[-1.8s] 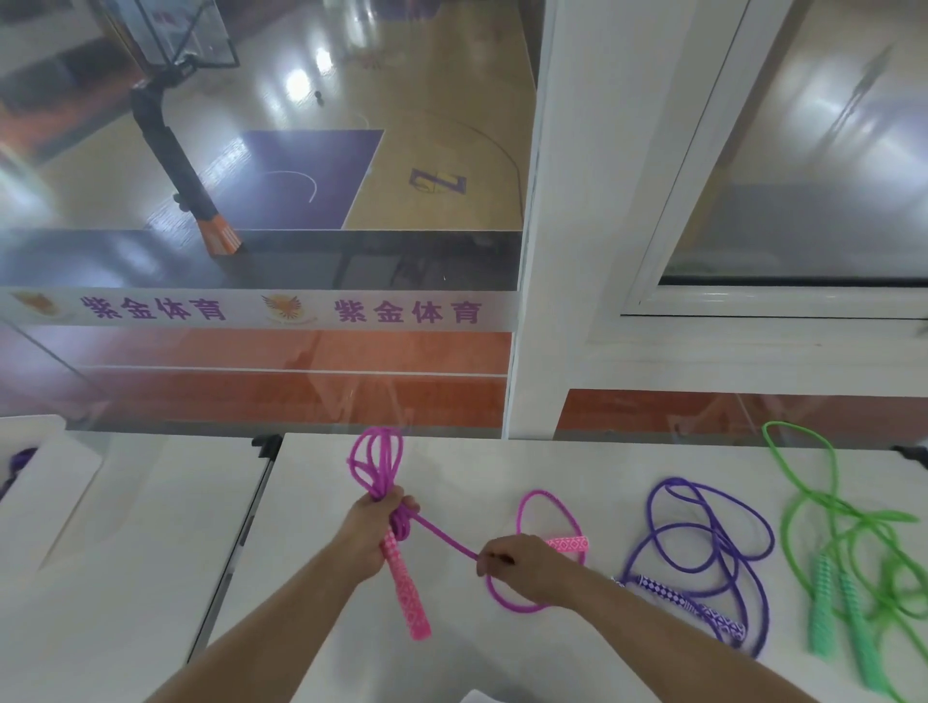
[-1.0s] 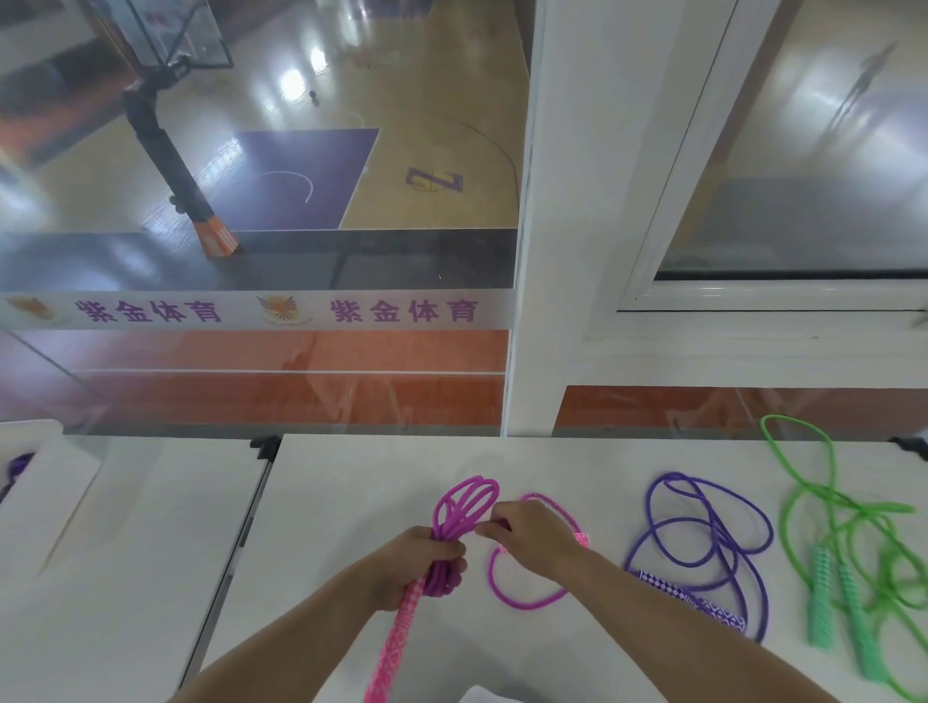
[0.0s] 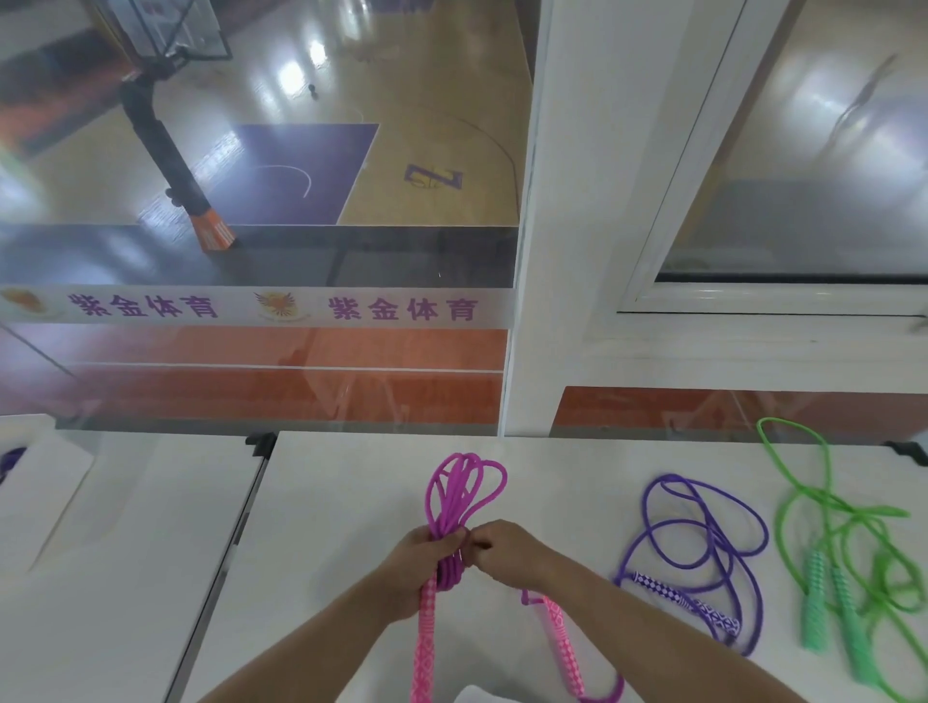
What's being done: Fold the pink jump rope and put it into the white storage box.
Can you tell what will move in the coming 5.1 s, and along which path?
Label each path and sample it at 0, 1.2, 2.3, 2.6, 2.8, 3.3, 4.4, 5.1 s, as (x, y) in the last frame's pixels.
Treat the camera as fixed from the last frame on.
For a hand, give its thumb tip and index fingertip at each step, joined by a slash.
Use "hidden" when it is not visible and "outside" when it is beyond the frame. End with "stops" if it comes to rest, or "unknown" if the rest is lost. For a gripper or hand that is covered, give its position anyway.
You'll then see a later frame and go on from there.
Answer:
pink jump rope: (450, 528) (450, 539) (434, 530) (430, 528) (419, 518) (419, 523) (451, 569) (434, 492)
left hand: (462, 534)/(472, 542) (469, 554)/(473, 560) (453, 531)/(460, 550) (454, 539)/(454, 550) (438, 523)/(443, 530) (438, 528)/(442, 541) (421, 575)/(416, 574) (423, 501)/(417, 513)
right hand: (465, 548)/(465, 565) (469, 526)/(476, 546) (459, 549)/(458, 569) (458, 555)/(457, 570) (461, 562)/(470, 578) (473, 570)/(462, 572) (484, 555)/(485, 567) (481, 544)/(484, 565)

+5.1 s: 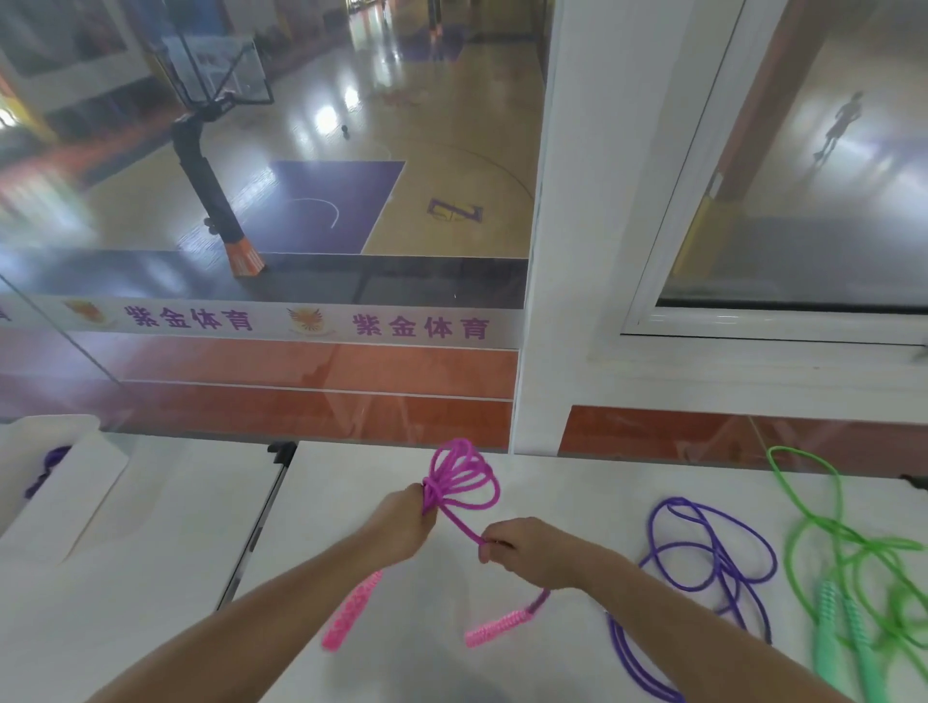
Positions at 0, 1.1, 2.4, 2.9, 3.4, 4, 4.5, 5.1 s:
pink jump rope: (442, 494) (492, 571) (481, 504) (464, 498) (453, 493) (463, 517) (462, 495) (432, 472)
left hand: (431, 503)/(425, 514) (479, 567)/(468, 560) (492, 531)/(487, 532) (460, 510)/(448, 532) (460, 503)/(465, 527) (470, 532)/(456, 546) (452, 497)/(446, 521) (428, 479)/(422, 497)
right hand: (484, 543)/(486, 564) (488, 516)/(500, 514) (485, 504)/(485, 516) (515, 527)/(488, 534) (512, 534)/(483, 532) (521, 507)/(518, 473) (506, 445)/(473, 431) (458, 504)/(457, 533)

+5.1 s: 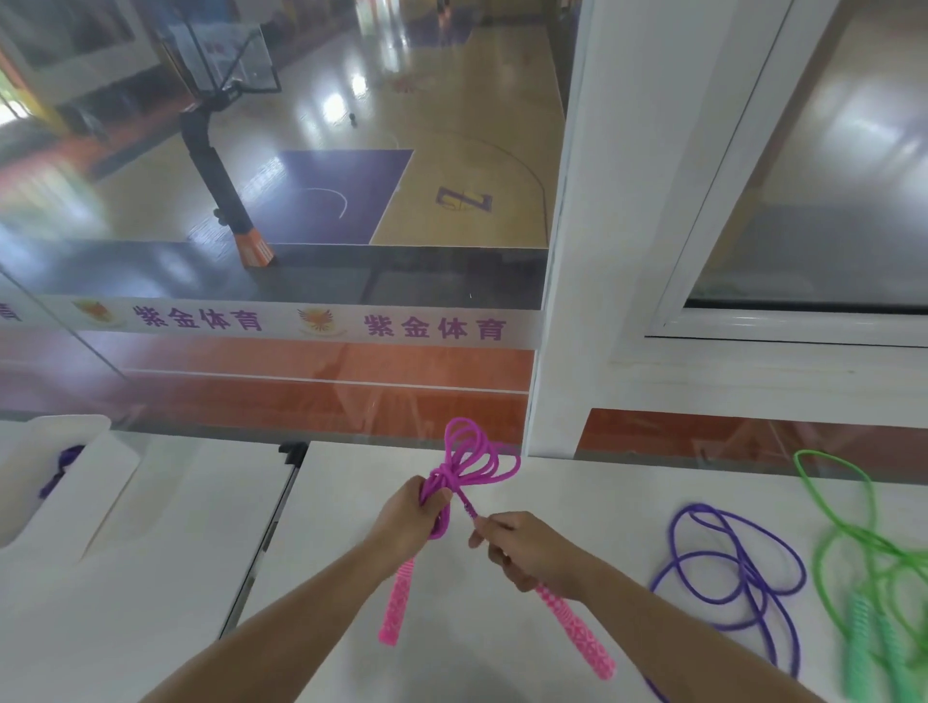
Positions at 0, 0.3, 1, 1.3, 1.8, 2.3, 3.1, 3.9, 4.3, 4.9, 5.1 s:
pink jump rope: (448, 483) (467, 486) (475, 490) (481, 489) (513, 500) (510, 504) (516, 523) (498, 515) (493, 544) (430, 494) (477, 553)
left hand: (444, 489)/(437, 508) (465, 495)/(474, 509) (487, 528)/(487, 536) (487, 530)/(489, 535) (508, 552)/(503, 541) (495, 546)/(493, 546) (496, 553)/(499, 561) (483, 548)/(489, 552) (462, 565)/(466, 571) (402, 515)/(405, 521) (433, 548)/(437, 543)
right hand: (477, 518)/(475, 548) (465, 517)/(468, 537) (478, 542)/(475, 538) (489, 539)/(485, 535) (522, 536)/(537, 538) (538, 557)/(536, 560) (545, 508)/(539, 516) (518, 509)/(521, 511) (534, 481)/(527, 484) (548, 522)/(550, 535) (503, 508)/(509, 519)

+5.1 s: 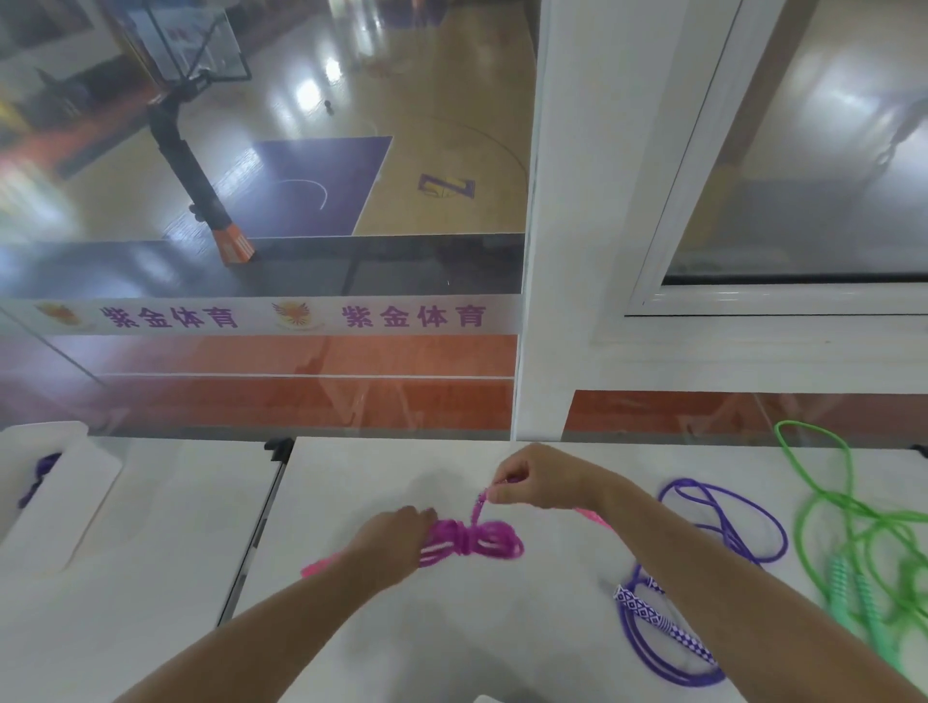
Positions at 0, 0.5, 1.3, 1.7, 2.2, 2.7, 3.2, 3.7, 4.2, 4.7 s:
pink jump rope: (464, 539) (455, 454) (449, 475) (455, 481) (455, 485) (458, 490) (464, 463) (448, 450) (433, 450) (406, 549)
left hand: (422, 536)/(425, 532) (433, 485)/(437, 494) (429, 504)/(434, 516) (427, 523)/(437, 529) (429, 532)/(436, 533) (432, 524)/(440, 527) (451, 503)/(459, 498) (433, 480)/(441, 478) (403, 475)/(414, 475) (375, 565)/(382, 576)
right hand: (486, 493)/(493, 504) (516, 496)/(526, 514) (476, 482)/(482, 492) (497, 466)/(493, 469) (501, 462)/(496, 468) (499, 457)/(504, 464) (464, 487)/(462, 475) (465, 491)/(476, 519) (492, 508)/(501, 499) (438, 559)/(479, 583)

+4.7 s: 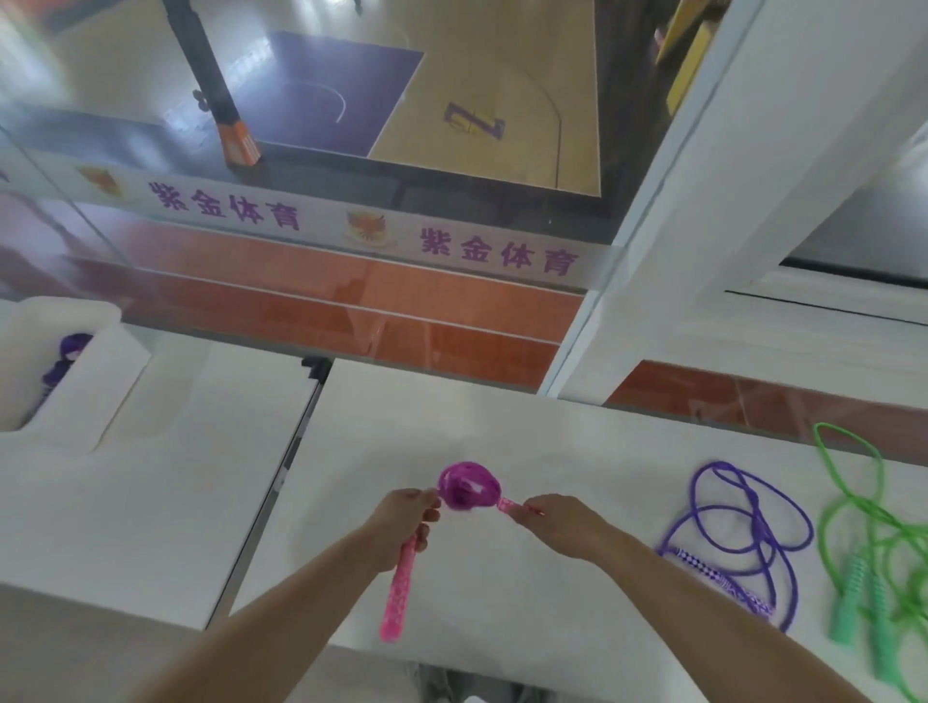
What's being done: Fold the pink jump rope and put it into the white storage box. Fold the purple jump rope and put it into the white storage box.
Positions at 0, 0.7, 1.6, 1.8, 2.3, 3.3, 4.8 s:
pink jump rope: (468, 487) (456, 546) (309, 534) (108, 561) outside outside outside
left hand: (432, 496)/(440, 509) (374, 550)/(380, 556) (290, 576)/(273, 538) (187, 584)/(146, 534) outside outside (43, 379)/(67, 384)
right hand: (506, 502)/(543, 531) (520, 550)/(540, 564) (291, 524)/(302, 542) (125, 545)/(131, 568) outside/(14, 535) outside/(3, 342) (90, 391)/(84, 408)

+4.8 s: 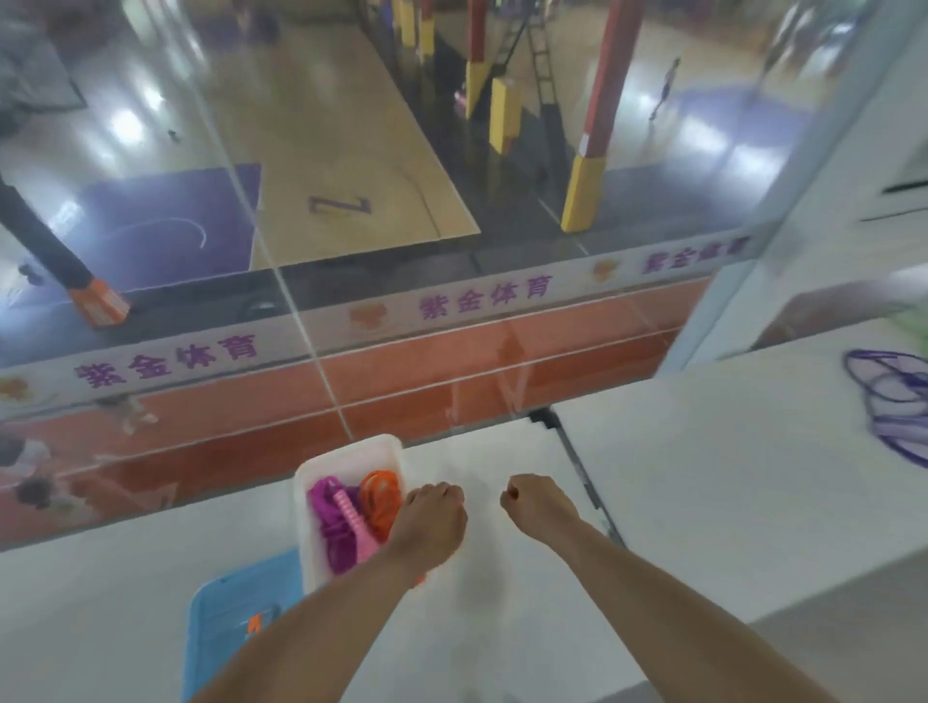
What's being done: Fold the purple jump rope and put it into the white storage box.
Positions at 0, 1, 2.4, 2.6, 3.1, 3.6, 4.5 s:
purple jump rope with patterned handles: (892, 403) (892, 403) (913, 393) (920, 386) outside outside outside
left hand: (456, 505)/(457, 507) outside (902, 425)/(921, 436) (900, 406)/(910, 421) outside outside outside
right hand: (509, 492)/(516, 508) outside outside outside outside outside outside

